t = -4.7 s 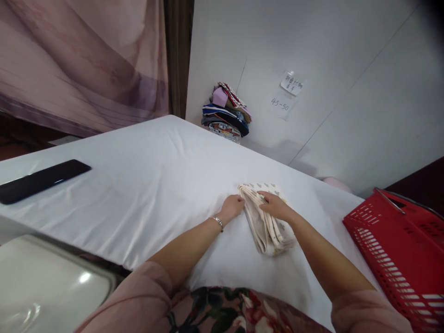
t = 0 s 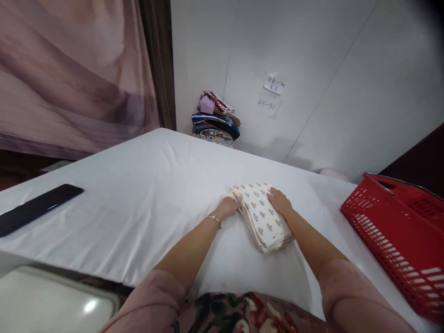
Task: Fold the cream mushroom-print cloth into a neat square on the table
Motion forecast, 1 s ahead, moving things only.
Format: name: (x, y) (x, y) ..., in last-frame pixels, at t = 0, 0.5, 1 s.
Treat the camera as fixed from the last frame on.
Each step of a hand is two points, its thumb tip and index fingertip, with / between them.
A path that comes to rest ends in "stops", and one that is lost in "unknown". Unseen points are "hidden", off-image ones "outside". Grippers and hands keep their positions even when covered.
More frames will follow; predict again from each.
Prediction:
left hand: (241, 208)/(236, 208) (240, 208)/(237, 211) (251, 217)/(247, 218)
right hand: (269, 195)/(271, 189) (244, 210)/(240, 199) (249, 203)/(242, 198)

